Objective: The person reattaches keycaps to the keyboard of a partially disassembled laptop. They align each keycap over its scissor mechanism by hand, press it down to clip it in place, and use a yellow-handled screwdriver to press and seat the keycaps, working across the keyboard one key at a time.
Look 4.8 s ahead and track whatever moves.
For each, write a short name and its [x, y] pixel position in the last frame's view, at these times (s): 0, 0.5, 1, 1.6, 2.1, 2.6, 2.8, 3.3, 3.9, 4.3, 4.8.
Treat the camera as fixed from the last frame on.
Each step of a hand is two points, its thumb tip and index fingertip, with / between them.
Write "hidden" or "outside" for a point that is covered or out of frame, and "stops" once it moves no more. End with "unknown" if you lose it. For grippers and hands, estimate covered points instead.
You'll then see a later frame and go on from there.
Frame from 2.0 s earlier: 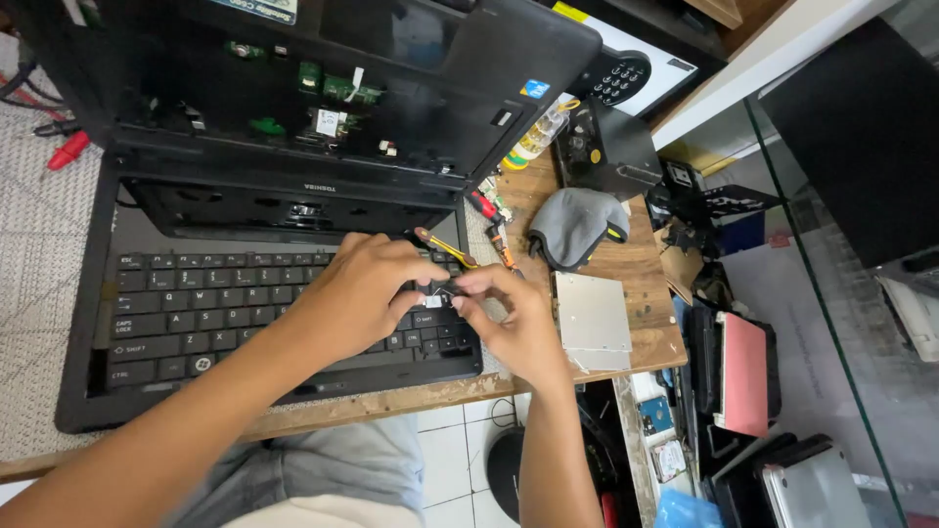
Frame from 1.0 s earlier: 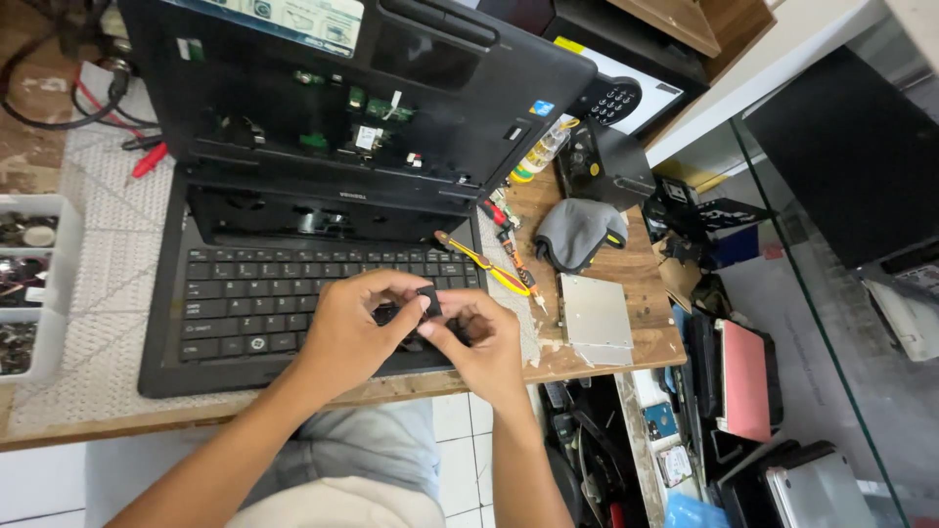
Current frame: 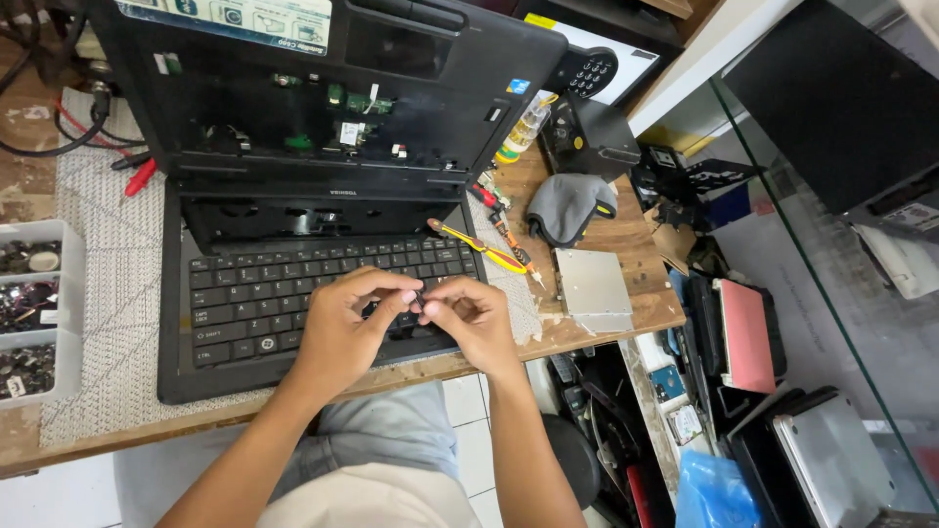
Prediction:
black keycap: [418, 302] [419, 296] [415, 306] [433, 281] [437, 285] [431, 278] [435, 274] [449, 265] stops
left hand: [412, 293]/[419, 284] [409, 294]/[417, 280] [406, 291]/[414, 282] [414, 297]/[423, 279] [418, 300]/[424, 283] [419, 291]/[424, 282] [422, 283]/[426, 276] [435, 267]/[436, 266] stops
right hand: [423, 306]/[423, 300] [427, 299]/[428, 290] [428, 306]/[415, 291] [439, 284]/[434, 281] [437, 292]/[443, 262] [435, 285]/[435, 261] [431, 290]/[437, 252] [463, 265]/[453, 252] [471, 263]/[467, 256] stops

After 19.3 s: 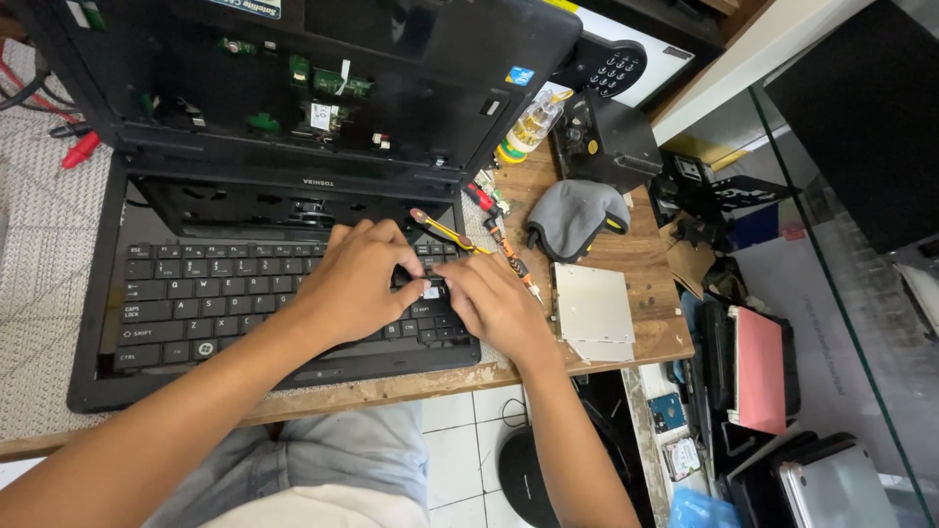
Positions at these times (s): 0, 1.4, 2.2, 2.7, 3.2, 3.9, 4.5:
left hand: [417, 288]/[413, 283] [425, 268]/[435, 259] [427, 276]/[437, 253] [426, 287]/[436, 284] [417, 288]/[414, 281] [414, 290]/[410, 284] [420, 285]/[422, 282]

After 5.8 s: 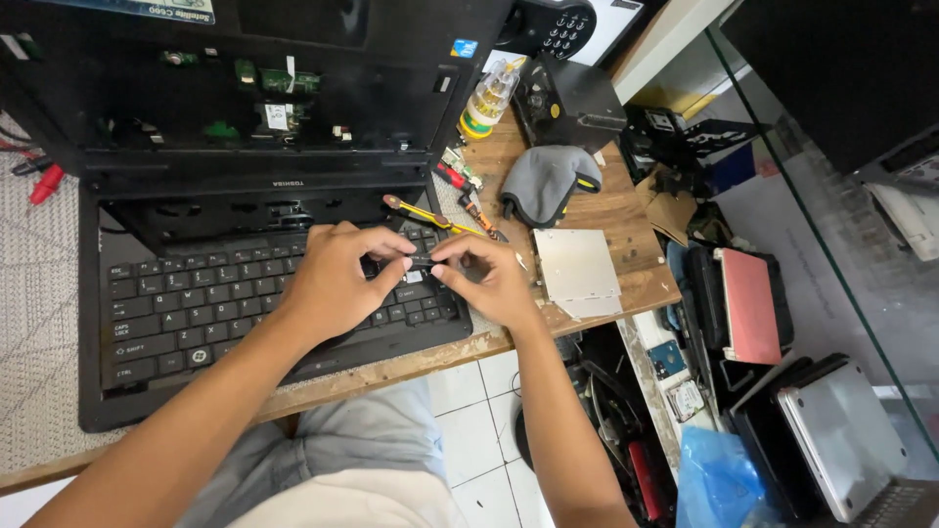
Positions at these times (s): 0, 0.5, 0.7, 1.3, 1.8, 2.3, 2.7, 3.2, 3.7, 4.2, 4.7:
left hand: [404, 263]/[411, 254] [400, 274]/[404, 265] [399, 273]/[408, 252] [399, 274]/[403, 265] stops

